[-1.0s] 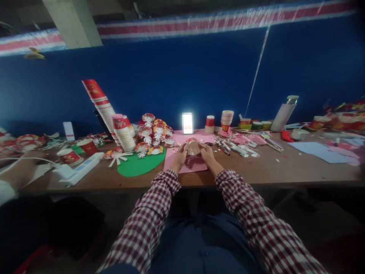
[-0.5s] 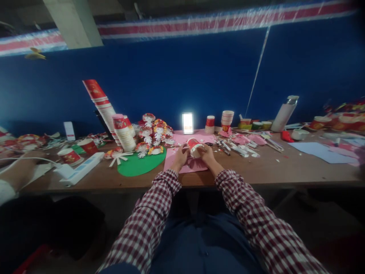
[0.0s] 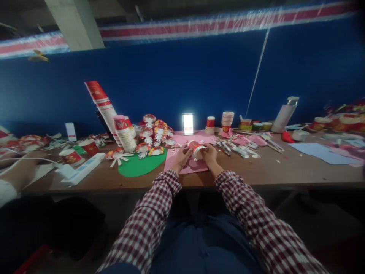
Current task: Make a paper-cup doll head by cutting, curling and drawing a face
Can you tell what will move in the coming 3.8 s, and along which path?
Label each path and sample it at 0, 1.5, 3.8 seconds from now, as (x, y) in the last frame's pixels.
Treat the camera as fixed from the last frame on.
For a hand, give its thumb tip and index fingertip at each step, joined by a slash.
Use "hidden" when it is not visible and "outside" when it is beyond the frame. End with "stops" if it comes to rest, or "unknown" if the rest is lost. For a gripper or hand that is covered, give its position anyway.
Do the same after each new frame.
right hand: (200, 146)/(201, 143) (196, 146)/(196, 144) (195, 147)/(194, 146)

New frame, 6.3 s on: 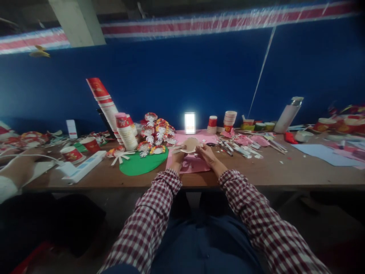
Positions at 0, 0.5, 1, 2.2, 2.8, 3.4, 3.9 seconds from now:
left hand: (183, 144)/(183, 144) (183, 145)/(184, 145) (183, 145)/(184, 145) (185, 145)/(186, 145) (188, 148)/(188, 149) (189, 147)/(190, 147) (187, 147)/(187, 146)

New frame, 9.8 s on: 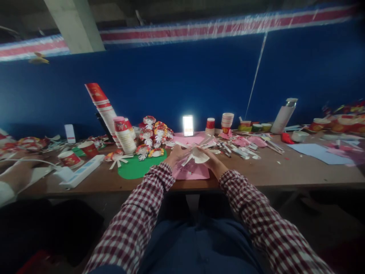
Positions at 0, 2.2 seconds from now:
left hand: (194, 148)/(190, 153) (194, 142)/(190, 145)

